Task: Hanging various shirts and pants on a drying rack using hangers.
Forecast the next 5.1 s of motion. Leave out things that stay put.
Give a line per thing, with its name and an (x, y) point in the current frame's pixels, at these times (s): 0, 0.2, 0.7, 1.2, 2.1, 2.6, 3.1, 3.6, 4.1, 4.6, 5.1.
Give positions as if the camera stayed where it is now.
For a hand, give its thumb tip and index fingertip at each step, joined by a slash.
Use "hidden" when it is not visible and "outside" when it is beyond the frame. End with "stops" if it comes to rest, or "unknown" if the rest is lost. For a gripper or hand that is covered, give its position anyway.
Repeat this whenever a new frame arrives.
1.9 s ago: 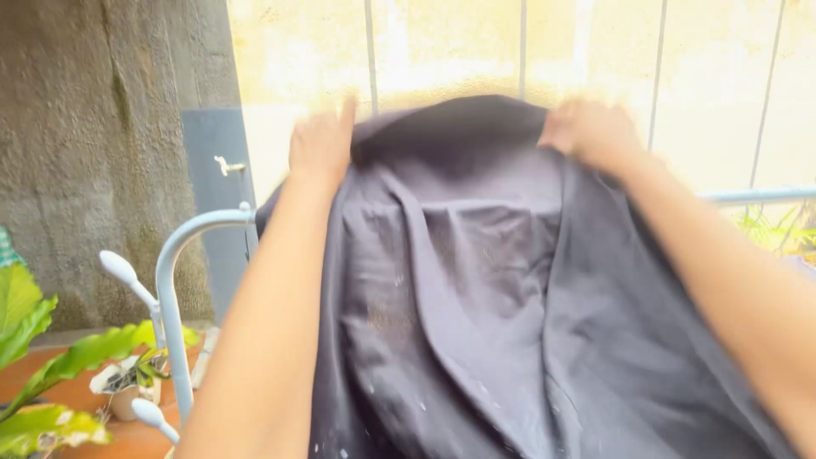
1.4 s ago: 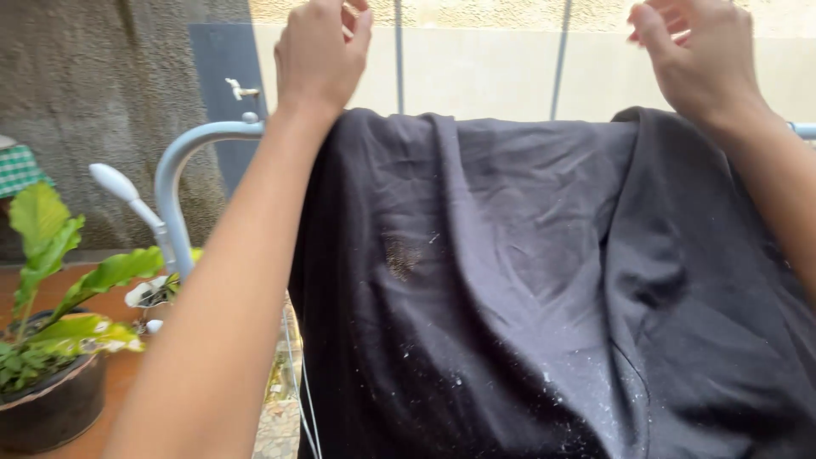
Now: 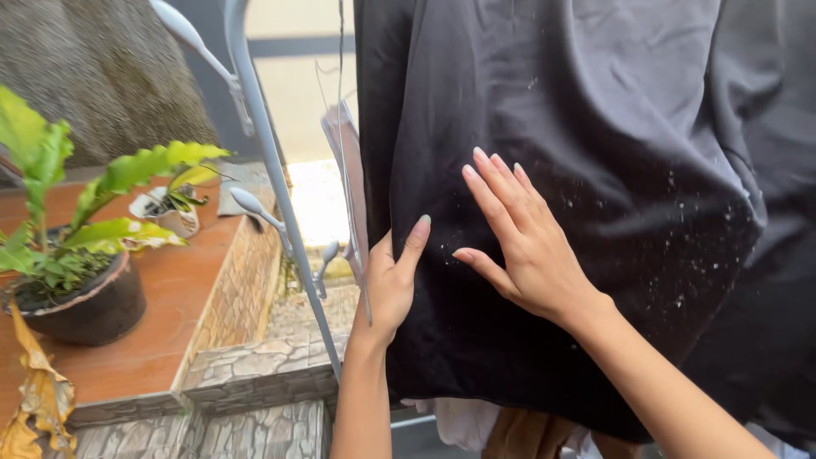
black buttoned garment: (587, 179) (578, 185) (579, 179) (582, 167) (583, 165) (590, 176) (609, 180) (612, 179) (599, 178) stops
left hand: (423, 224)/(436, 218) (413, 226)/(428, 220) (414, 211)/(426, 216) (413, 222)/(432, 229) (417, 229)/(435, 234) (447, 212)/(434, 199) (452, 194)/(450, 194) (437, 196)/(441, 193) (421, 193)/(418, 189) (424, 195)/(428, 181) (432, 208)/(411, 206)
right hand: (457, 249)/(474, 168) (464, 281)/(465, 275) (470, 319)/(488, 311) (465, 312)/(488, 310) (453, 300)/(452, 261) (466, 306)/(466, 292) (518, 189)/(541, 172) (498, 188)/(512, 162) (517, 163)/(529, 141) (537, 200)/(558, 185) (519, 291)/(526, 259)

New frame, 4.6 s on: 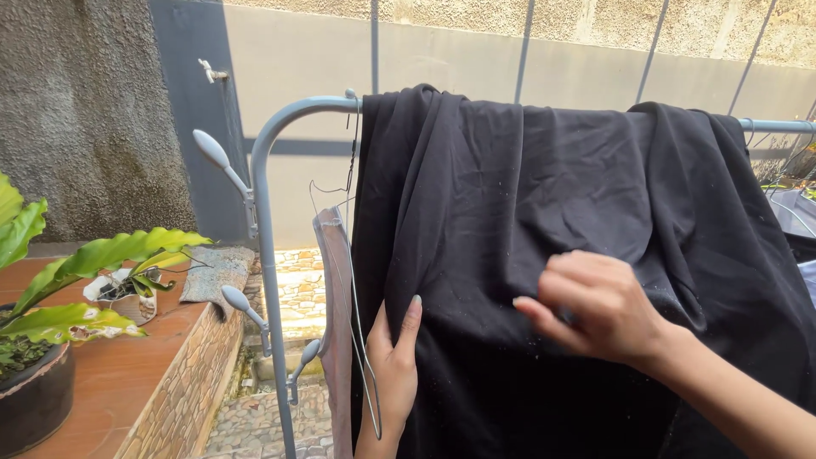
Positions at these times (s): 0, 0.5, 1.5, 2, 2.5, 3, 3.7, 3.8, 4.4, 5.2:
black buttoned garment: (567, 287) (564, 287) (533, 292) (551, 296) (593, 304) (611, 301) (607, 307) (601, 300) (605, 308) (605, 307)
left hand: (414, 300)/(416, 284) (420, 312)/(397, 305) (497, 356)/(419, 324) (530, 361)/(441, 322) (519, 325)/(475, 284) (490, 380)/(434, 353) (463, 380)/(435, 379) (464, 384)/(443, 384) (450, 391)/(411, 384) (494, 388)/(442, 369)
right hand: (520, 309)/(537, 295) (507, 401)/(512, 366) (590, 425)/(591, 398) (570, 422)/(588, 396) (610, 435)/(590, 373) (556, 447)/(539, 400) (564, 436)/(548, 378) outside/(541, 411) (517, 365)/(515, 301) (553, 333)/(533, 339)

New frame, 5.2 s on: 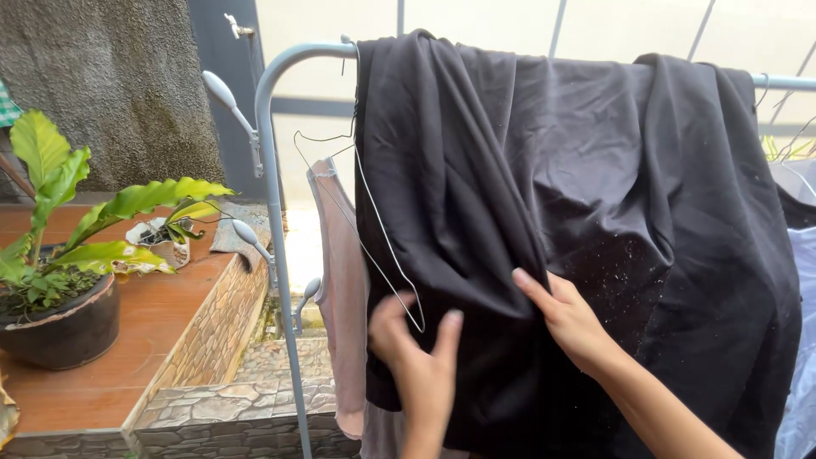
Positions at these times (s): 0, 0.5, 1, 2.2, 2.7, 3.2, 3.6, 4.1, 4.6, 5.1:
black buttoned garment: (567, 255) (576, 258) (556, 249) (538, 242) (525, 236) (538, 246) (548, 241) (549, 246) (538, 250) (546, 244)
left hand: (457, 319)/(413, 299) (430, 318)/(435, 307) (315, 310)/(326, 289) (283, 300)/(295, 284) (284, 301)/(301, 289) (288, 306)/(302, 289) (295, 315)/(304, 299) (282, 320)/(288, 303) (294, 307)/(310, 294) (309, 322)/(324, 311)
right hand: (519, 277)/(504, 284) (462, 268)/(464, 212) (415, 426)/(383, 380) (386, 233)/(391, 190) (372, 275)/(367, 241) (383, 327)/(372, 302) (409, 114)/(426, 57) (405, 140)/(407, 103) (350, 375)/(343, 346) (365, 392)/(345, 369)

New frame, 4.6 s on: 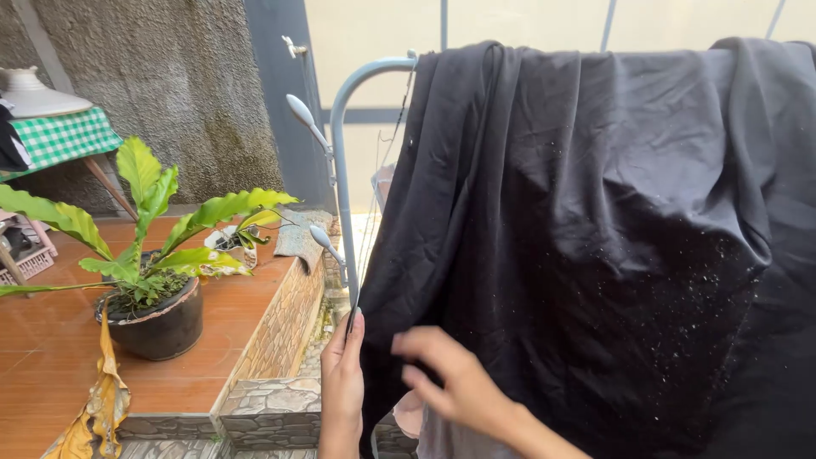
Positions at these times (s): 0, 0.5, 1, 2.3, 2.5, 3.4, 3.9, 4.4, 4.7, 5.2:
black buttoned garment: (599, 255) (607, 248) (603, 250) (624, 251) (616, 247) (613, 249) (627, 246) (634, 256) (630, 257) (626, 247)
left hand: (355, 316)/(368, 303) (369, 330)/(381, 319) (373, 338)/(388, 327) (398, 307)/(393, 287) (385, 297)/(378, 281) (449, 302)/(412, 268) (458, 287)/(410, 255) (473, 300)/(410, 263) (489, 312)/(445, 279) (499, 308)/(484, 291)
right hand: (411, 382)/(403, 354) (428, 399)/(407, 376) (426, 435)/(404, 416) (490, 313)/(476, 270) (493, 334)/(502, 313) (503, 448)/(481, 439) (541, 361)/(534, 343) (538, 325)/(538, 311) (531, 338)/(544, 324) (543, 313)/(553, 291)

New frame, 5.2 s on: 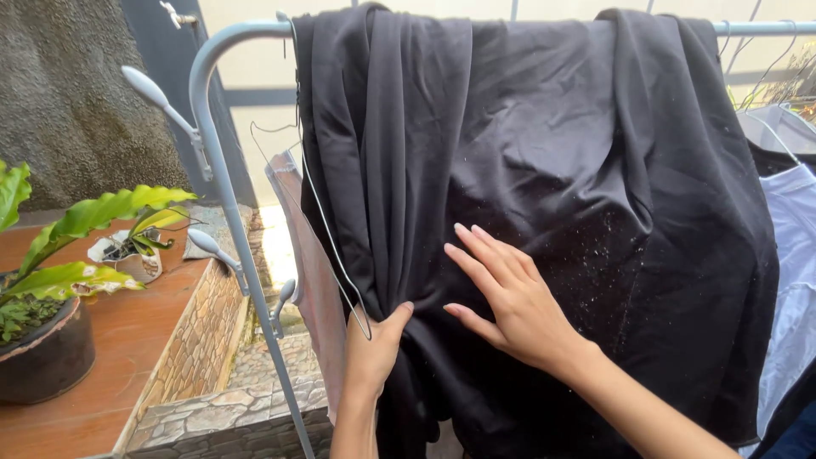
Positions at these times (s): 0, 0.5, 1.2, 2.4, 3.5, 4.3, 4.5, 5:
black buttoned garment: (529, 229) (520, 234) (507, 239) stops
left hand: (410, 303)/(398, 285) (434, 291)/(407, 274) (453, 322)/(427, 286) (404, 295)/(394, 285) (409, 295)/(377, 278) (438, 282)/(409, 251) (431, 283)/(404, 255) (428, 277)/(390, 247)
right hand: (446, 308)/(457, 283) (490, 345)/(504, 337) (550, 377)/(566, 372) (511, 352)/(509, 319) (486, 394)/(467, 327) (533, 383)/(517, 325) (533, 399)/(515, 359) (501, 361)/(493, 313)

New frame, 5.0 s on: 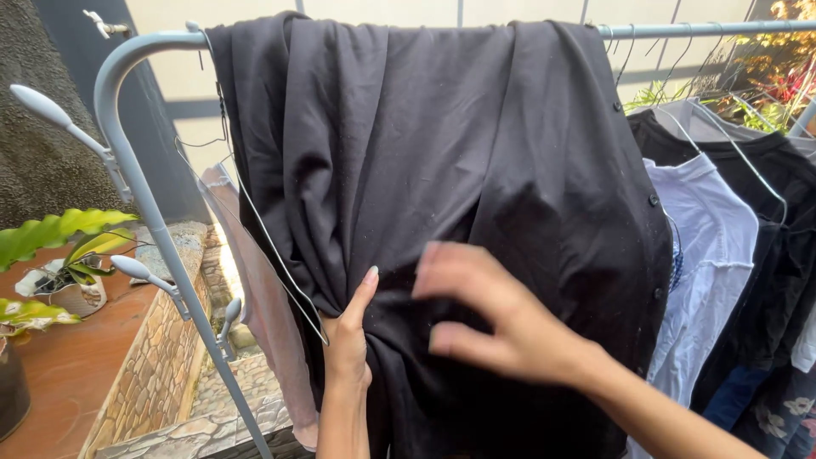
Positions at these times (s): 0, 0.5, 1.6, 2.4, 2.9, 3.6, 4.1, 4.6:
left hand: (373, 276)/(336, 249) (373, 273)/(336, 250) (400, 274)/(381, 252) (423, 290)/(395, 255) (402, 285)/(378, 255) (395, 284)/(374, 256) (394, 286)/(376, 261) (411, 297)/(396, 276)
right hand: (442, 350)/(432, 305) (479, 321)/(474, 271) (487, 391)/(466, 337) (485, 434)/(475, 412) (465, 372)/(462, 355) (464, 435)/(454, 414) (465, 418)/(454, 393) (491, 416)/(475, 393)

